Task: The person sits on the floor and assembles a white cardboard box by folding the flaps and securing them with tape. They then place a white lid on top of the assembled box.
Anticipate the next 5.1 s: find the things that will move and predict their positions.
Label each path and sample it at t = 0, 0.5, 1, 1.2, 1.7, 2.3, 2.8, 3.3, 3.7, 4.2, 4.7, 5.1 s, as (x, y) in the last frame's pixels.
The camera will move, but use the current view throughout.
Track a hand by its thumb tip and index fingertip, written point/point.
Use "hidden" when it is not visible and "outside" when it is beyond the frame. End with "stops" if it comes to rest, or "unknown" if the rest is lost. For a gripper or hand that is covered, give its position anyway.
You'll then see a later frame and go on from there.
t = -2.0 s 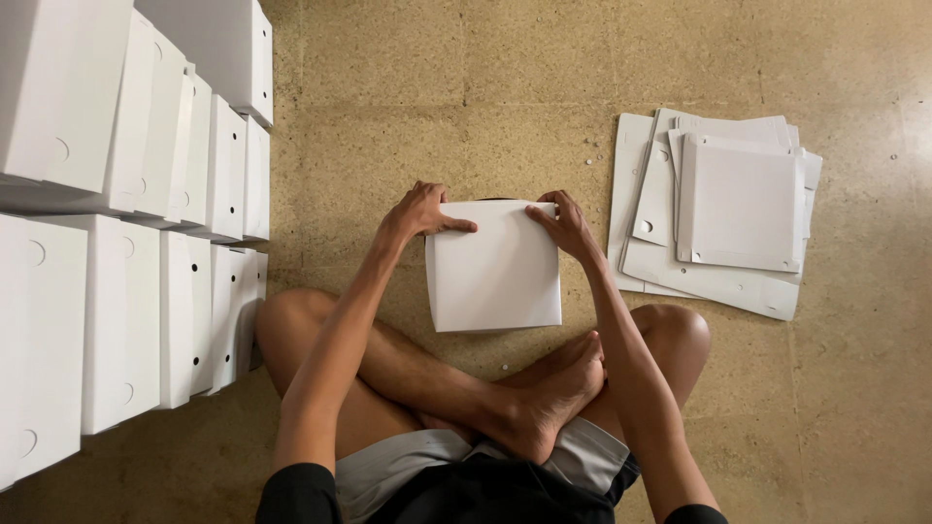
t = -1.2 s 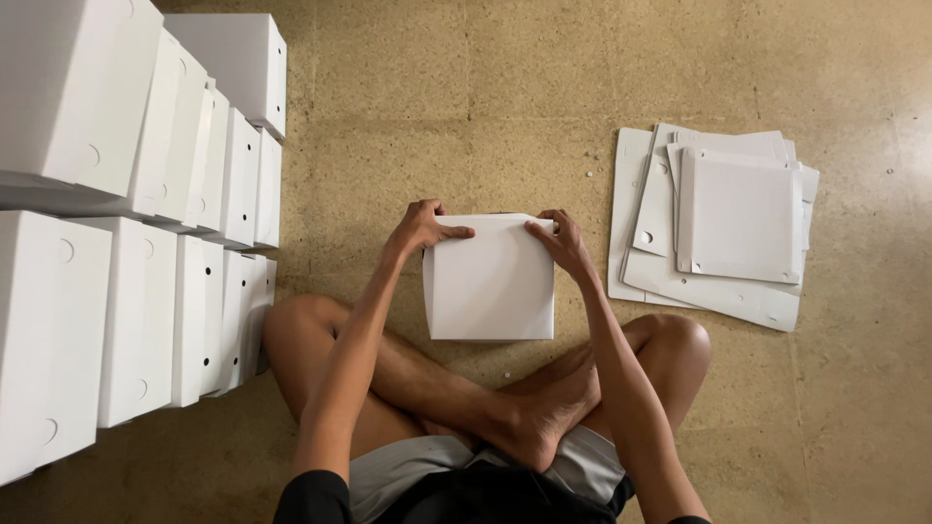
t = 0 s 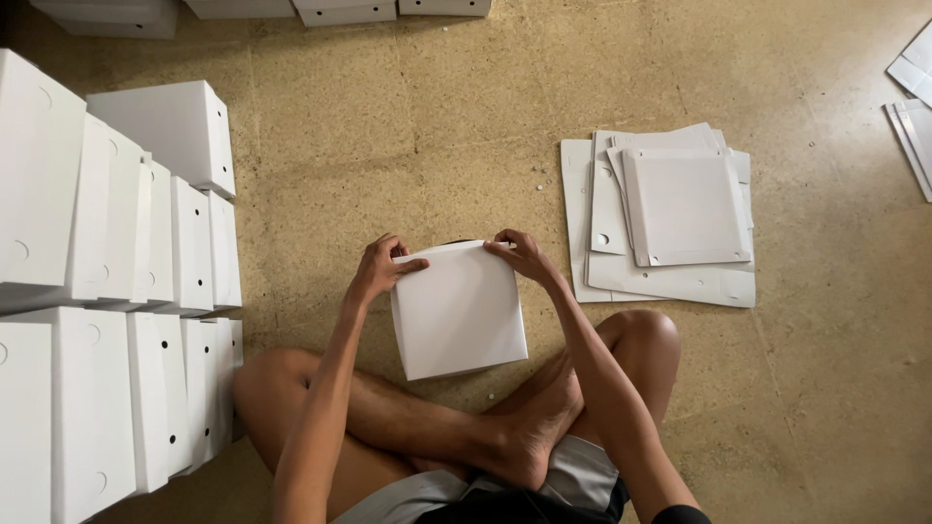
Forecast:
white cardboard lid: (460, 309) (461, 308) (466, 309) (466, 311) (465, 314) (467, 316) (466, 315) (470, 322) stops
left hand: (429, 265)/(404, 259) (430, 260)/(422, 255) (432, 262)/(422, 261) (430, 261)/(419, 263) (433, 264)/(414, 266) (428, 262)/(414, 274) (424, 259)/(402, 268) (425, 285)/(403, 280) (425, 290)/(399, 280) (413, 275)/(403, 288) (404, 275)/(402, 275) (408, 276)/(403, 279)

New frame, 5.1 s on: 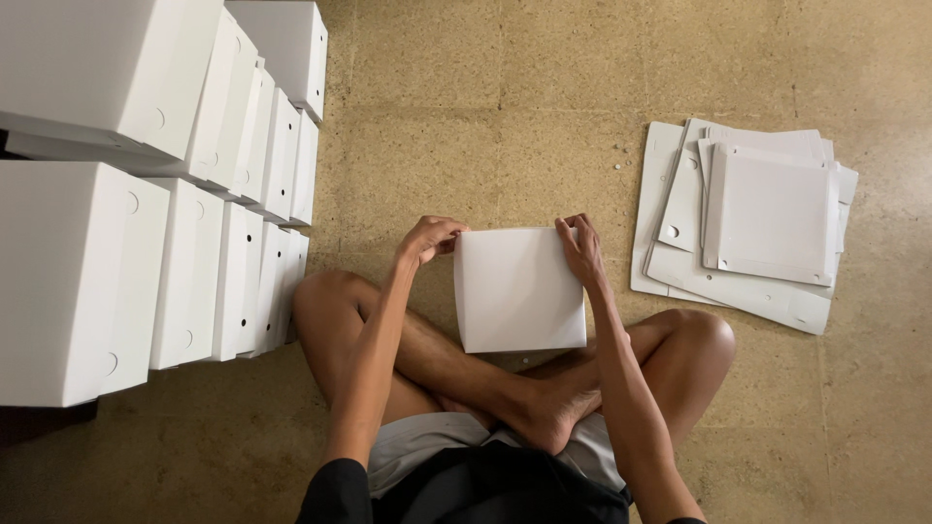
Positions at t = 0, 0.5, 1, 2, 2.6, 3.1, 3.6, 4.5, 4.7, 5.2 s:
left hand: (471, 228)/(465, 231) (476, 224)/(467, 235) (489, 235)/(477, 223) (482, 224)/(477, 230) (484, 228)/(478, 237) (495, 221)/(478, 234) (490, 218)/(471, 233) (480, 221)/(476, 226) stops

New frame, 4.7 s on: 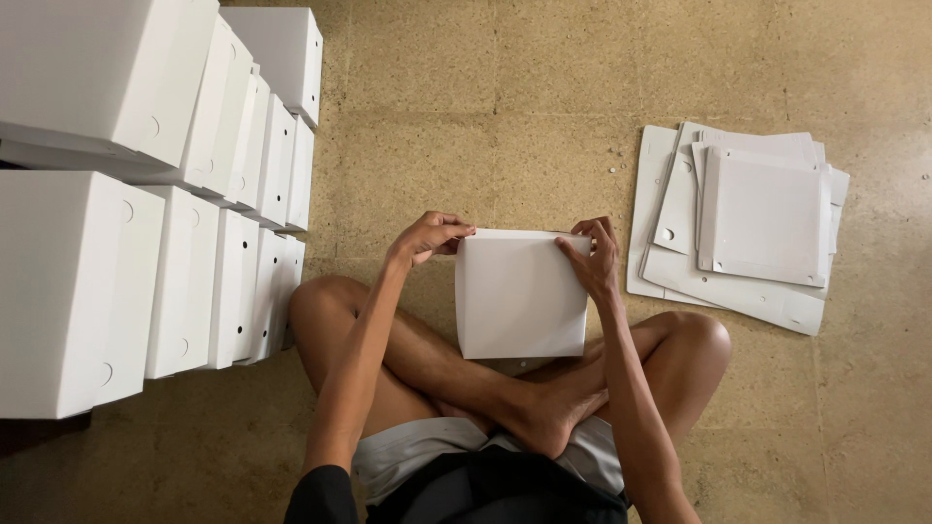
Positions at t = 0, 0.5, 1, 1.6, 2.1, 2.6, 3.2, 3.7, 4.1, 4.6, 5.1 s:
white cardboard lid: (526, 294) (519, 287) (518, 289) (555, 333) (542, 249) (549, 258) stops
left hand: (476, 228)/(473, 231) (474, 226)/(473, 224) (473, 225)/(474, 225) (482, 316)/(490, 298) (473, 269)/(468, 247) (475, 287)/(473, 265) (477, 277)/(472, 275) stops
right hand: (556, 239)/(574, 232) (547, 241)/(564, 225) (545, 243)/(564, 228) (592, 382)/(618, 367) (546, 310)/(546, 322) (498, 315)/(506, 292) (478, 272)/(476, 268) stops

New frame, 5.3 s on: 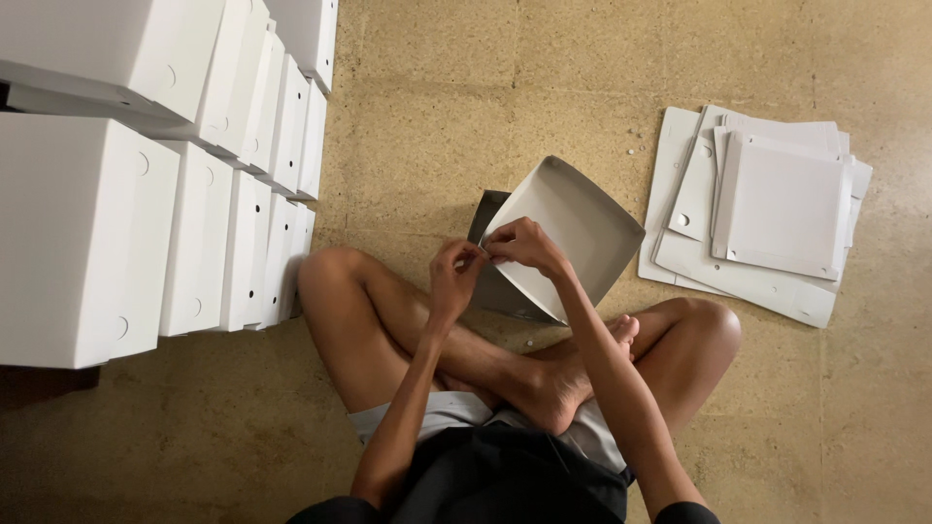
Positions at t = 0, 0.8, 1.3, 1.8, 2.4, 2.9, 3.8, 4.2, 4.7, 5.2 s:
white cardboard lid: (564, 237) (575, 252) (565, 227) (544, 281) (525, 264) (526, 261) (532, 259) (534, 262) stops
left hand: (485, 254)/(482, 254) (502, 268)/(496, 267) (576, 233)/(583, 204) (492, 220)/(493, 212) (492, 207)/(485, 190) (497, 197)/(489, 192) (494, 193)/(481, 200) (498, 196)/(490, 198) (494, 197)/(479, 200) (492, 203)/(476, 206)
right hand: (482, 250)/(486, 252) (502, 261)/(497, 259) (584, 223)/(576, 225) (632, 230)/(620, 231) (603, 216)/(590, 238) (597, 209)/(587, 230) (588, 198)/(586, 201) (591, 200)/(586, 209) (581, 198)/(596, 204) (574, 201)/(586, 215)

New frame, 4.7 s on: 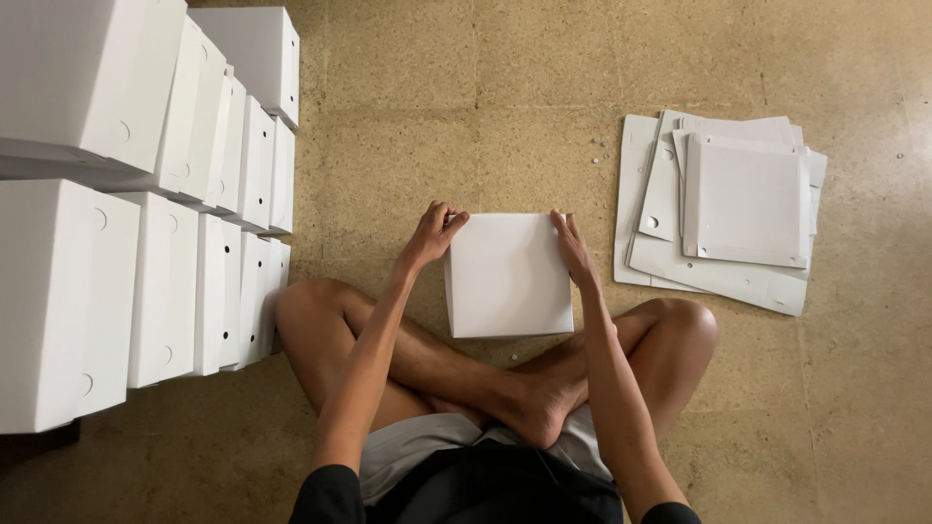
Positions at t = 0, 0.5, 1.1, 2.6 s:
left hand: (468, 215)/(454, 219) (467, 221)/(452, 225) (466, 225)/(452, 232) (479, 269)/(451, 236)
right hand: (555, 209)/(571, 213) (547, 213)/(560, 225) (544, 217)/(557, 229) (545, 250)/(572, 227)

